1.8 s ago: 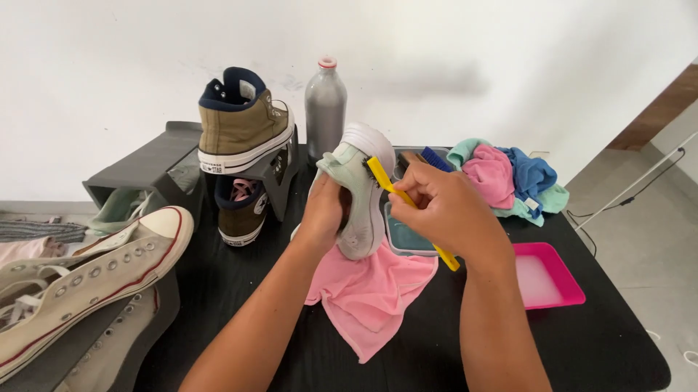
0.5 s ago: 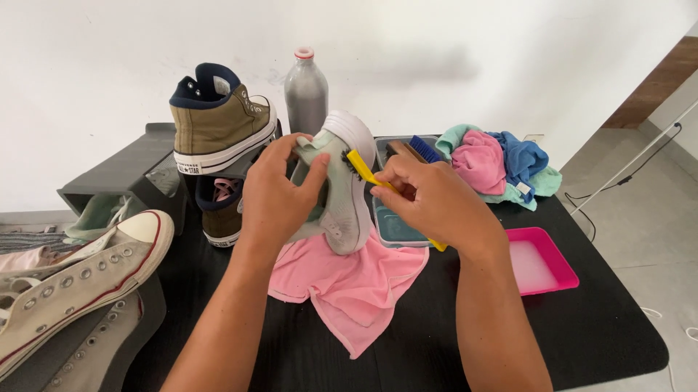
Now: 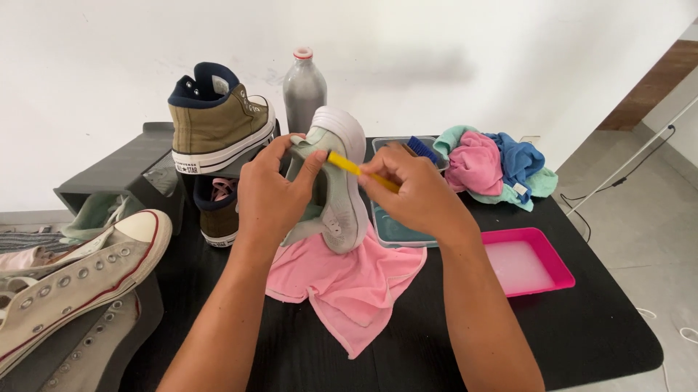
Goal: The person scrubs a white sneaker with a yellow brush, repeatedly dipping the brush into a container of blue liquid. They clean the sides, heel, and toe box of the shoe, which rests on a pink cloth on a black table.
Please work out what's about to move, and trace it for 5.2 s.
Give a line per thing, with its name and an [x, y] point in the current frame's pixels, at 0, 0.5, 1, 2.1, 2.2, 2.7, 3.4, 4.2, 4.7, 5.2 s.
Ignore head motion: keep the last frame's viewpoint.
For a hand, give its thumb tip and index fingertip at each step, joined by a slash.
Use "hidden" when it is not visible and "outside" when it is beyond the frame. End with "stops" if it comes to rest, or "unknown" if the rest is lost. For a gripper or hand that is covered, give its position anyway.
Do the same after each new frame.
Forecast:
yellow brush: [373, 177] [373, 182] [378, 183] [388, 168] [388, 167] [380, 164] [379, 161] [385, 186] [380, 181] [382, 201]
left hand: [324, 152]/[303, 140] [319, 150]/[309, 141] [310, 149]/[303, 143] [312, 150]/[302, 144] [320, 151]/[308, 146] [327, 164]/[305, 159] [314, 171]/[302, 149] [314, 160]/[306, 146] [308, 153]/[299, 143] [319, 153]/[309, 142]
right hand: [364, 178]/[362, 175] [365, 185]/[364, 179] [372, 176]/[370, 172] [392, 174]/[375, 167] [398, 168]/[378, 159] [382, 169]/[374, 157] [390, 172]/[377, 163] [395, 194]/[384, 199] [390, 193]/[375, 189] [392, 203]/[380, 206]

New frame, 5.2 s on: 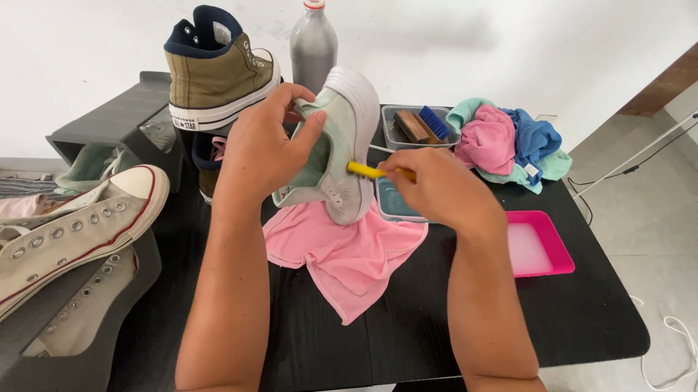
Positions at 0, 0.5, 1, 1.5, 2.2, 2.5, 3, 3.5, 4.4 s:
yellow brush: [385, 173] [384, 181] [383, 190] [389, 171] [380, 191] [379, 195] [382, 176] [383, 166] [394, 140]
left hand: [321, 116]/[312, 104] [319, 114]/[311, 102] [320, 112]/[311, 101] [319, 115]/[316, 101] [327, 116]/[328, 104] [318, 113]/[320, 103] [318, 111]/[320, 101] [329, 113]/[331, 102] [330, 111]/[329, 100]
right hand: [395, 176]/[383, 178] [397, 177]/[384, 185] [396, 184]/[382, 193] [401, 177]/[390, 171] [381, 193]/[373, 195] [385, 197]/[379, 199] [387, 181]/[382, 183] [391, 169]/[382, 172] [397, 151]/[386, 143]

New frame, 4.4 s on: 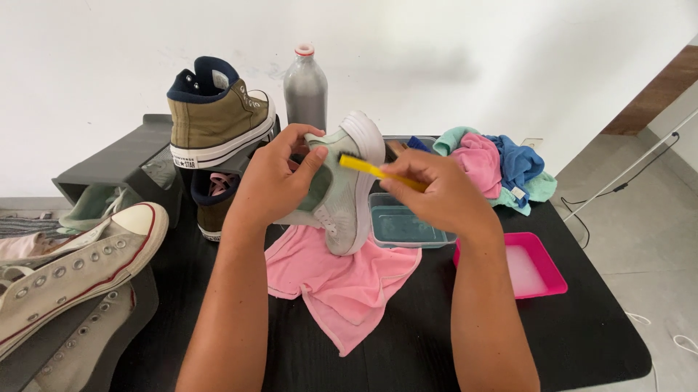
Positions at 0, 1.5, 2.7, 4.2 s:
white mesh sneaker: [345, 187] [343, 185] [339, 185] [342, 173]
yellow brush: [382, 173] [375, 176] [379, 160] [384, 153]
right hand: [386, 183]/[374, 176] [388, 173]/[376, 168] [377, 164]/[377, 158] [397, 163]/[379, 145]

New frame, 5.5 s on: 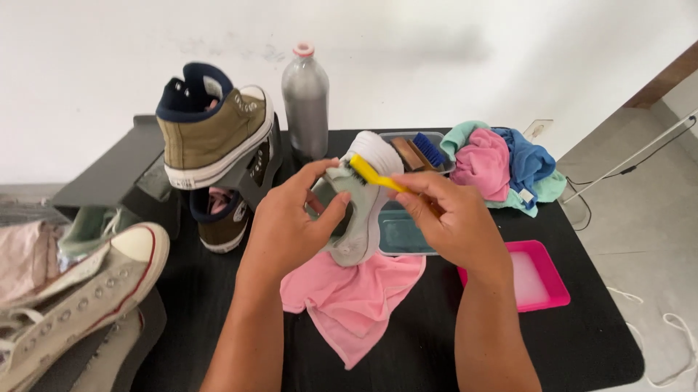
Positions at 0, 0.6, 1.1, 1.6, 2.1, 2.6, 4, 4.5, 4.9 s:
white mesh sneaker: [357, 201] [350, 194] [346, 200] [324, 225] [321, 278] [328, 332] stops
yellow brush: [388, 183] [375, 196] [357, 250] [357, 276] [434, 254] [434, 261] [413, 256] stops
flat pink cloth: [351, 296] [351, 296] [351, 296] [351, 296] [351, 296] [351, 296] [363, 307] [365, 335] [364, 328]
left hand: [348, 194]/[338, 163] [330, 171]/[320, 145] [320, 180]/[312, 157] [290, 196]/[277, 178] [323, 203]/[304, 212] [281, 281]/[278, 278] [242, 378]/[257, 364] [252, 319]/[246, 311] [282, 294]/[287, 280]
right hand: [399, 196]/[389, 177] [374, 206]/[369, 194] [359, 275]/[358, 262] [367, 307]/[363, 290] [438, 285]/[439, 259] [426, 285]/[459, 260] [398, 387]/[400, 361] [419, 330]/[434, 313] [420, 308]/[421, 306]

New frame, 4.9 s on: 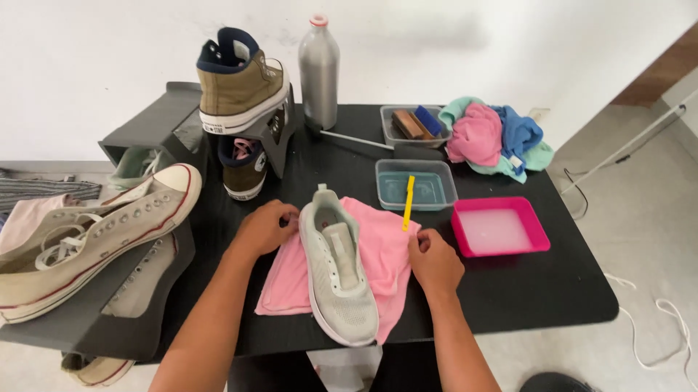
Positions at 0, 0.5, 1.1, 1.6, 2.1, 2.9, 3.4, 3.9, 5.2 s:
white mesh sneaker: [337, 269] [337, 269] [337, 269] [337, 269] [337, 269] [337, 269] [338, 262] [325, 257] [299, 238]
yellow brush: [409, 203] [409, 203] [409, 203] [409, 203] [409, 203] [409, 203] [416, 188] [402, 197] [416, 179]
flat pink cloth: [366, 259] [362, 254] [364, 254] [362, 249] [364, 250] [359, 244] [360, 245] [360, 245] [349, 241]
left hand: [296, 226]/[301, 217] [275, 206]/[274, 209] [249, 199]/[257, 197] [264, 213]/[273, 203] [263, 209]/[277, 209] [274, 188]/[282, 191] [331, 220]/[319, 220] [304, 187]/[304, 210] [279, 177]/[289, 197]
right hand: [415, 240]/[416, 242] [418, 237]/[423, 241] [433, 230]/[444, 257] [446, 237]/[437, 247] [427, 227]/[448, 217] [397, 202]/[424, 194] [412, 199]/[416, 192] [403, 205]/[404, 197] [421, 186]/[417, 182]

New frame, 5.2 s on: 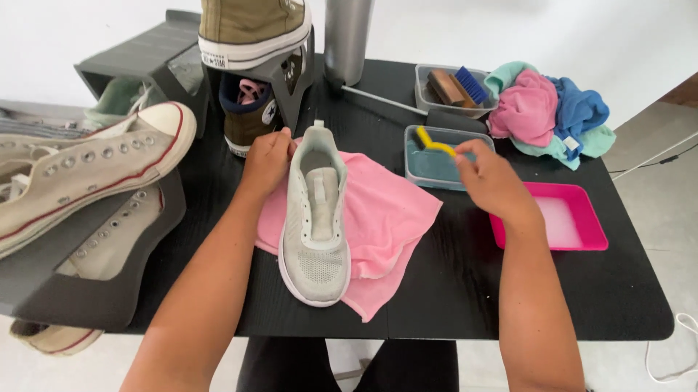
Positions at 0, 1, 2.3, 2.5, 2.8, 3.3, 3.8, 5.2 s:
white mesh sneaker: [316, 218] [316, 218] [316, 218] [316, 218] [316, 218] [316, 218] [316, 218] [330, 195]
yellow brush: [452, 151] [366, 245] [355, 245] [360, 233] [386, 219] [387, 215] [385, 233] [381, 217]
flat pink cloth: [364, 218] [355, 219] [361, 218] [363, 208] [371, 200] stops
left hand: [286, 132]/[298, 158] [281, 119]/[310, 148] [286, 152]/[292, 157] [285, 152]/[292, 154] [284, 153]/[293, 155] [274, 166]/[268, 165] [283, 174]/[273, 162] [330, 156]/[343, 158]
right hand: [461, 159]/[455, 154] [380, 244]/[373, 245] [362, 246]/[348, 240] [365, 234]/[353, 225] [395, 220]/[380, 211] [396, 216]/[384, 209] [395, 234]/[388, 230] [389, 223]/[383, 213]

